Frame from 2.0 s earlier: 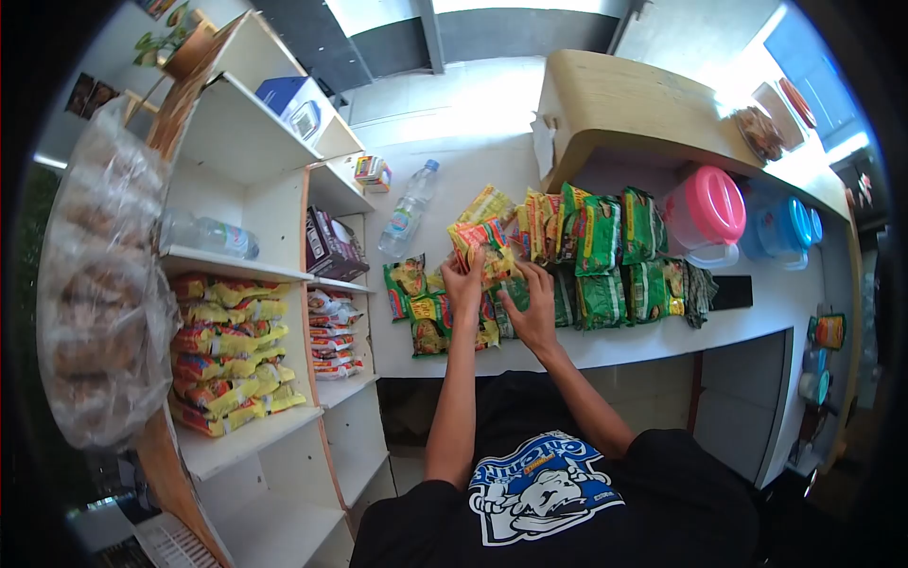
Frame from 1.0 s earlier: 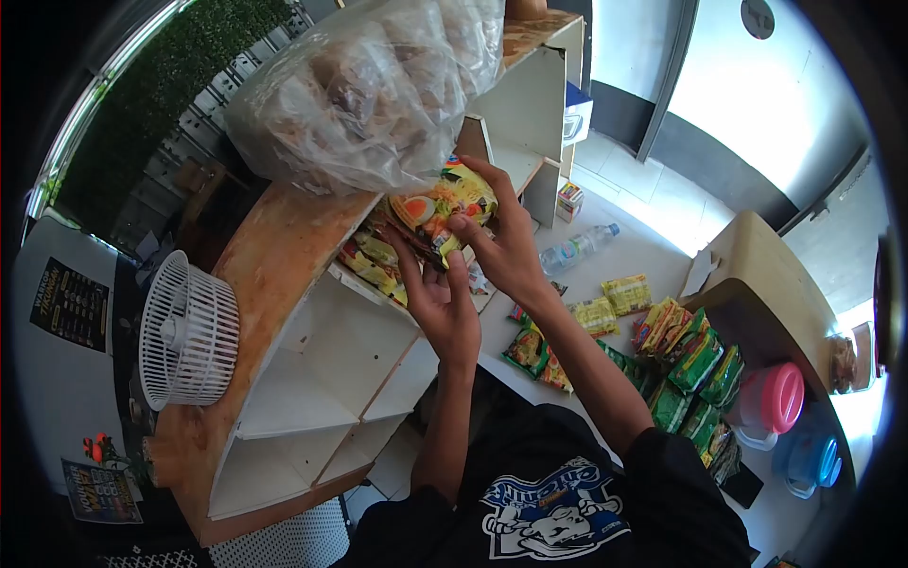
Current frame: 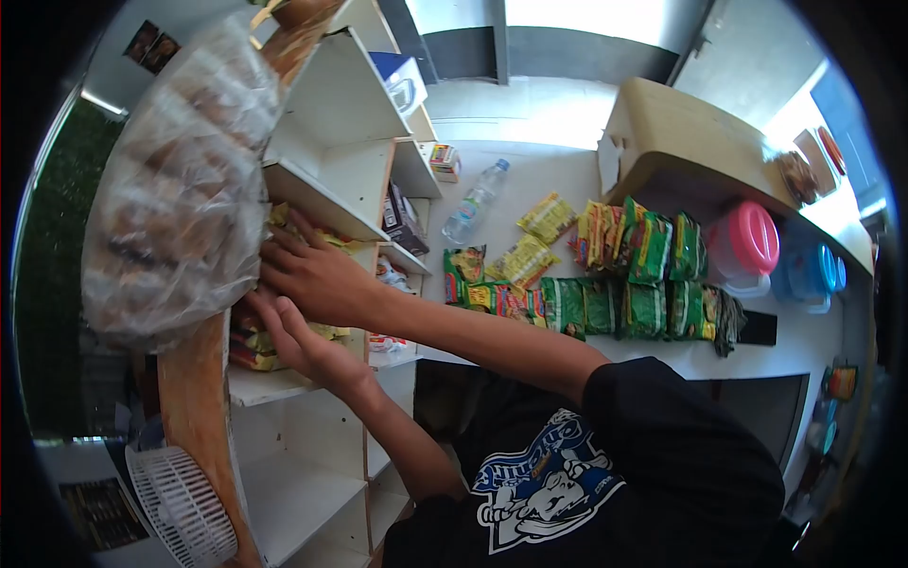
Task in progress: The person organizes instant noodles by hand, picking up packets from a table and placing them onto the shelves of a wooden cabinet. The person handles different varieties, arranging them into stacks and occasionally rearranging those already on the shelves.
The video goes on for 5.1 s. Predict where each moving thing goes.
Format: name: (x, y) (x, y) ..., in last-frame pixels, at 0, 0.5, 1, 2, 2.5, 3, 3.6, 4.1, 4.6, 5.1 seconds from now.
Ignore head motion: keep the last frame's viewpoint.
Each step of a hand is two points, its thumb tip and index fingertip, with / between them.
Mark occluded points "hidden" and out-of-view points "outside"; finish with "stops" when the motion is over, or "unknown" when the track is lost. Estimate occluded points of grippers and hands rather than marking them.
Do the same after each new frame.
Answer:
yellow noodle packet with egg picture: (278, 220) (263, 250) stops
pair of yellow noodle packets: (536, 240) (536, 240) (534, 252) (550, 213) (532, 226) (545, 236) (445, 393) (388, 384) (379, 378) (382, 375)
left hand: (277, 299)/(246, 286) (418, 302)/(395, 283) (519, 262)/(507, 249) (544, 211)/(535, 216) (546, 233)/(511, 235) (548, 247)/(530, 243) (465, 412)/(442, 404) (388, 394)/(377, 387) (365, 383)/(361, 374) (407, 399)/(393, 389)
right hand: (276, 297)/(251, 263) (437, 290)/(430, 258) (537, 277)/(548, 266) (550, 233)/(563, 225) (545, 251)/(554, 238) (550, 250)/(562, 233) (468, 403)/(454, 371) (401, 392)/(399, 363) (385, 389)/(384, 368) (464, 391)/(461, 379)

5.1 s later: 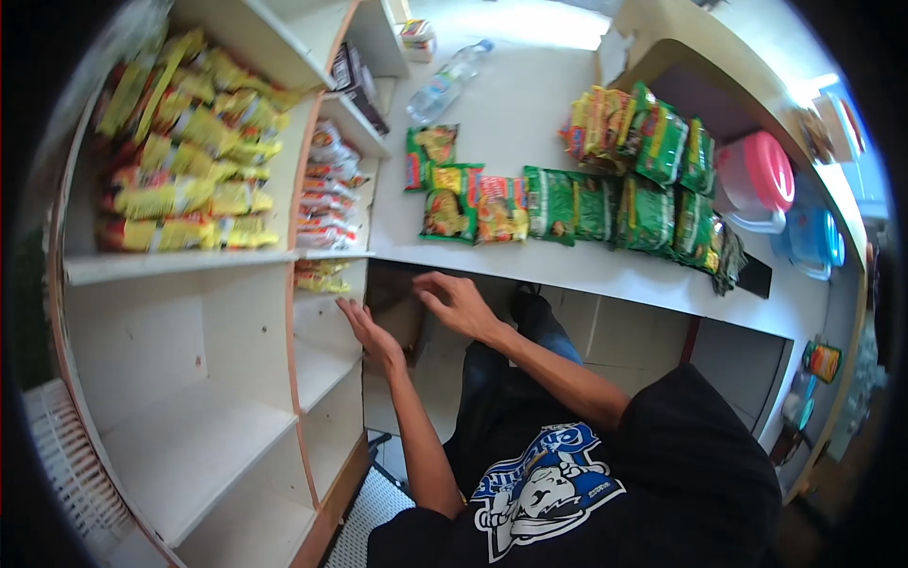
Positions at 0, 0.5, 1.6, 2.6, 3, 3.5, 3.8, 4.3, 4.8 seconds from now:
orange-yellow noodle packet: (502, 209) (502, 209) (403, 313) (321, 300) (322, 306) (317, 298) stops
left hand: (354, 307)/(340, 297) (480, 256)/(486, 248) (421, 343)/(403, 324) (309, 314)/(301, 301) (317, 317)/(303, 303) (408, 352)/(411, 329) (503, 276)/(511, 259) (647, 131)/(622, 124) (665, 145)/(637, 126)
right hand: (424, 294)/(420, 280) (538, 251)/(542, 220) (437, 329)/(415, 297) (334, 325)/(322, 299) (341, 329)/(326, 295) (476, 299)/(469, 283) (608, 249)/(602, 235) (658, 185)/(685, 155) (651, 186)/(681, 150)

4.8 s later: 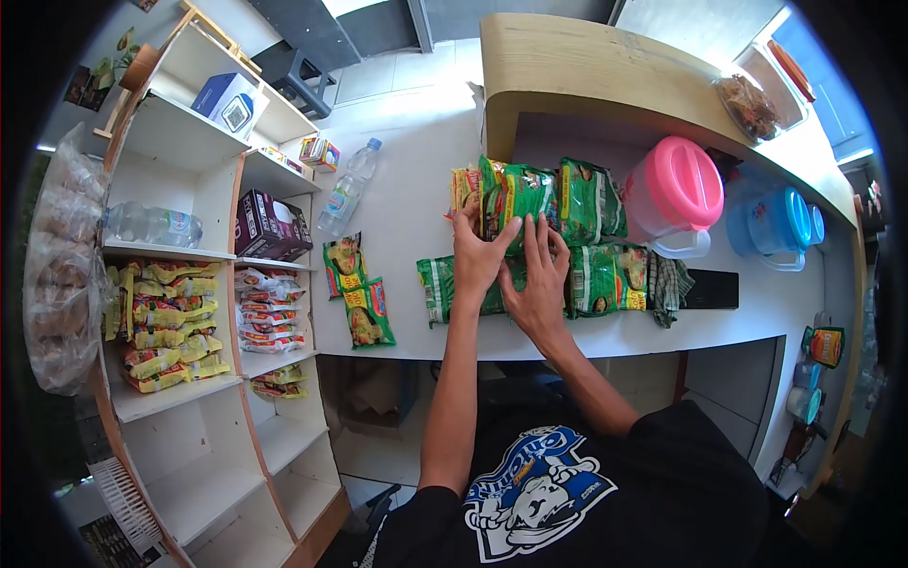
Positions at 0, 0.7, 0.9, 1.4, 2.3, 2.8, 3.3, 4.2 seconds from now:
bunch of green noodle packets: (516, 200) (507, 211) (495, 216) (398, 250) stops
bunch of yellow-red noodle packets: (482, 200) (482, 200) (482, 200) (482, 200) (488, 204) (480, 194) (336, 361) (286, 408)
left hand: (514, 219)/(490, 203) (488, 236)/(473, 210) (480, 250)/(458, 219) (392, 279)/(385, 266) (439, 221)/(439, 211) (466, 205)/(459, 201) (350, 382)/(334, 373) (290, 416)/(281, 416)
right hand: (507, 267)/(531, 218) (509, 277)/(528, 227) (506, 283)/(522, 233) (415, 303)/(407, 253) (482, 241)/(494, 204) (475, 239)/(489, 196) (371, 384)/(344, 337) (301, 411)/(297, 398)

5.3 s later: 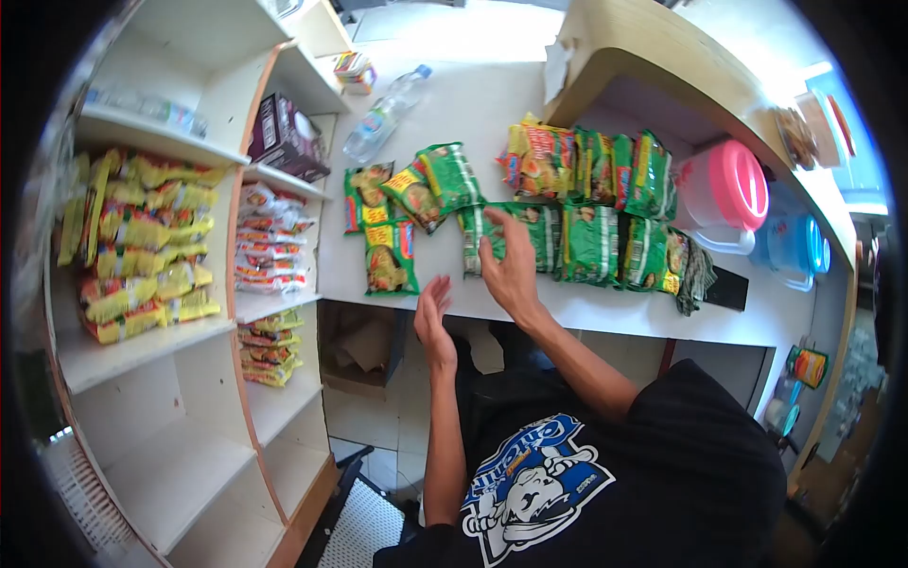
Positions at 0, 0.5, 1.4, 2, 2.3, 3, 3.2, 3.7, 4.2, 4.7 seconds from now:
bunch of yellow-red noodle packets: (542, 158) (544, 151) (490, 144) (335, 346) (268, 378) (264, 338) (264, 334) (264, 345) (268, 351) (268, 351)
left hand: (423, 294)/(437, 276) (510, 151)/(511, 158) (475, 160)/(460, 150) (367, 365)/(334, 360) (290, 388)/(273, 388) (255, 343)/(249, 336) (254, 340)/(247, 334) (265, 355)/(255, 352) (351, 333)/(344, 323) (509, 140)/(499, 120)
right hand: (485, 240)/(490, 212) (524, 181)/(557, 158) (490, 188)/(520, 144) (369, 353)/(348, 310) (297, 380)/(279, 348) (280, 351)/(258, 313) (274, 345)/(257, 314) (337, 333)/(327, 319) (502, 178)/(517, 167) (526, 152)/(518, 158)

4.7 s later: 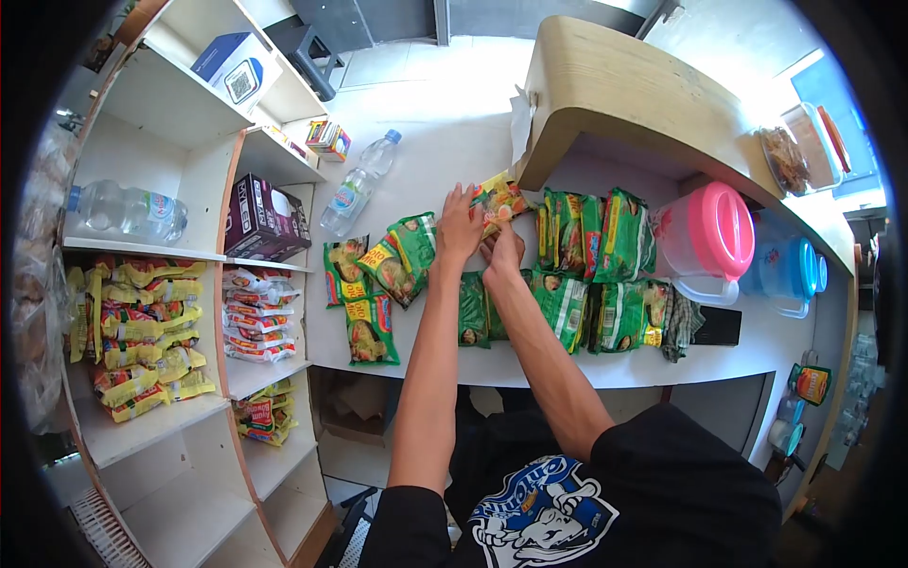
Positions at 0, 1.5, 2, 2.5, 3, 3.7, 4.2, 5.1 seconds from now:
orange-yellow noodle packet: (498, 200) (292, 441) (282, 435) (284, 428) (273, 437) (272, 442) stops
left hand: (479, 206)/(469, 185) (295, 429)/(280, 430) (304, 422)/(288, 422) (332, 417)/(316, 419) (295, 432)/(283, 430) (269, 426)/(247, 427) (252, 404)/(240, 403) (395, 430)/(397, 418)
right hand: (496, 218)/(490, 224) (295, 462)/(277, 445) (276, 453)/(266, 443) (287, 443)/(263, 432) (282, 442)/(260, 428) (266, 400)/(251, 383) (256, 407)/(254, 389) (439, 375)/(437, 363)

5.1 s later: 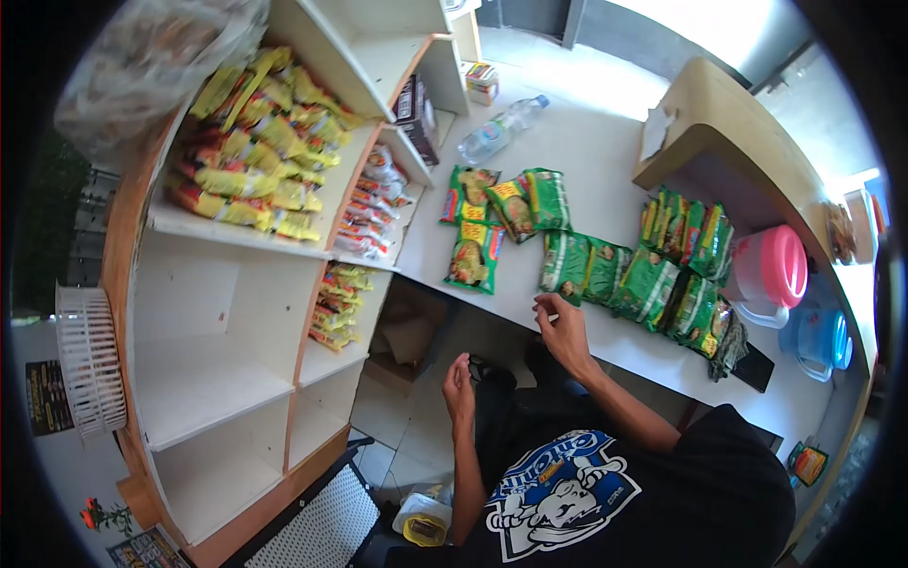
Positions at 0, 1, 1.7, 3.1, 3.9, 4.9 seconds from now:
pair of green noodle packets: (585, 270) (547, 269) (551, 273) (283, 265) (257, 235) (252, 258)
left hand: (461, 361)/(464, 352) (532, 296)/(503, 287) (555, 302)/(538, 282) (291, 330)/(252, 307) (257, 297)/(230, 278) (512, 225)/(506, 221)
right hand: (538, 310)/(537, 300) (561, 304)/(576, 256) (574, 305)/(586, 265) (310, 322)/(293, 278) (278, 313)/(250, 260) (528, 210)/(558, 178)

